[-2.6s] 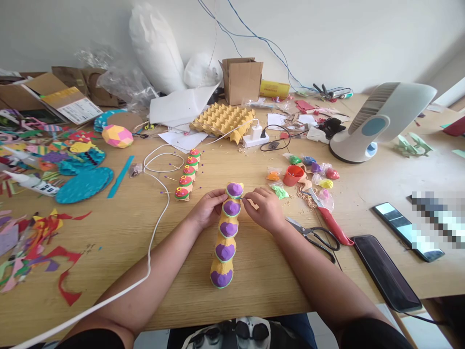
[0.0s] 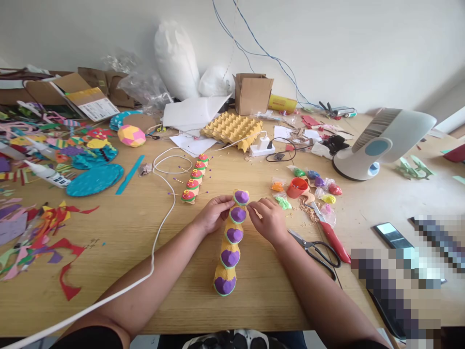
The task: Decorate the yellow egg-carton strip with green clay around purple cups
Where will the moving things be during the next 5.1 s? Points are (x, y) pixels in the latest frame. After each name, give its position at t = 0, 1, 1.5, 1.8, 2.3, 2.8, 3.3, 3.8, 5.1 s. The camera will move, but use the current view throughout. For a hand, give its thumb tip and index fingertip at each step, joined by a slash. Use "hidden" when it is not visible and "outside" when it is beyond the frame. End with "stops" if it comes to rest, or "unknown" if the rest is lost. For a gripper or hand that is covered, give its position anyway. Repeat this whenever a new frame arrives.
small blue sculpting tool: (247, 206) (250, 202) (250, 202) (250, 203) (251, 202) (250, 202) (250, 203) (250, 203) (258, 200)

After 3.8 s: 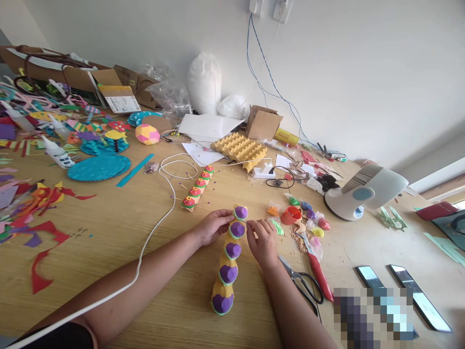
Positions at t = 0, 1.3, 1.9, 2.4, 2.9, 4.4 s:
small blue sculpting tool: (246, 222) (255, 220) (259, 224) (259, 224) (259, 224) (255, 225)

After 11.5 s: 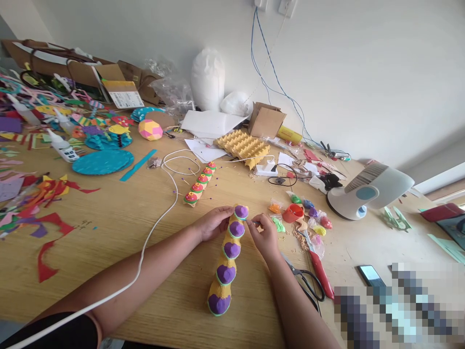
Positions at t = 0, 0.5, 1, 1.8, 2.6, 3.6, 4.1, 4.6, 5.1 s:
small blue sculpting tool: (247, 220) (246, 219) (249, 220) (247, 218) (247, 221) (269, 225) (260, 226) stops
right hand: (249, 220)/(252, 226) (249, 220)/(253, 226) (248, 219)/(252, 226) (250, 219)/(252, 226) (250, 220)/(252, 226) (254, 218)/(262, 228) (245, 220)/(246, 223) stops

